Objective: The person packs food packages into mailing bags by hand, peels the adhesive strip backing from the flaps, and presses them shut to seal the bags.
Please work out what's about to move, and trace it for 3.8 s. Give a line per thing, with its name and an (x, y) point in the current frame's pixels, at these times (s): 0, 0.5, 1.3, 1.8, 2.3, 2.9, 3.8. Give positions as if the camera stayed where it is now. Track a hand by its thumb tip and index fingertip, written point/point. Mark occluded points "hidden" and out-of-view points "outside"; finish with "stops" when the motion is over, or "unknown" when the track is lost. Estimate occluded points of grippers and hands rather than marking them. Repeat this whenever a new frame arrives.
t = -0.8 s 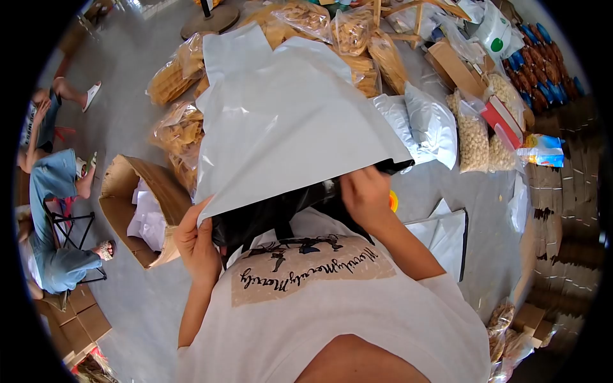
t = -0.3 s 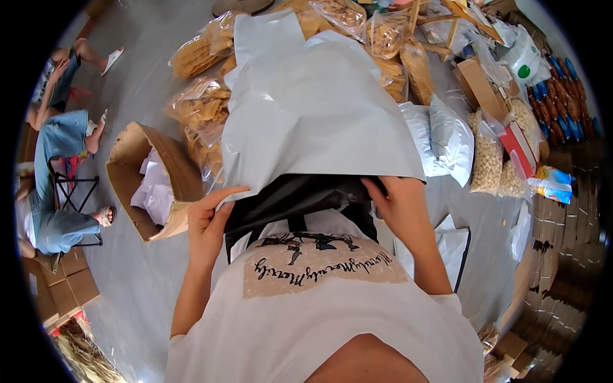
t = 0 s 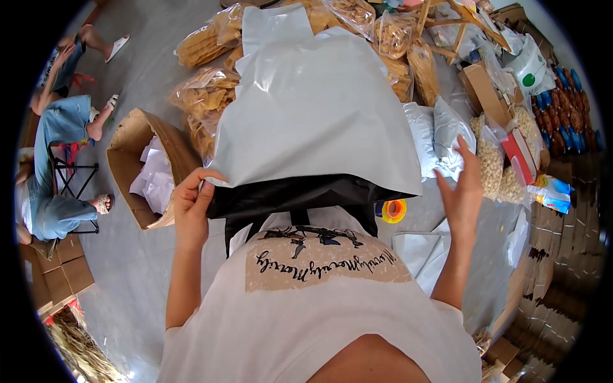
large gray plastic mailing bag with black lining: (314, 123) (304, 128) (312, 134) (303, 145) (302, 146) (302, 139) (296, 137)
left hand: (212, 178)/(223, 181) (209, 148)/(169, 119) (206, 192)/(210, 185) (233, 275)/(227, 197) (204, 205)/(217, 199) (240, 199)/(237, 193) (239, 185)/(234, 181)
right hand: (445, 167)/(455, 145) (419, 190)/(405, 169) (406, 180)/(402, 196) (420, 172)/(417, 194) (400, 229)/(394, 209) (394, 201)/(399, 197) (348, 146)/(343, 141)

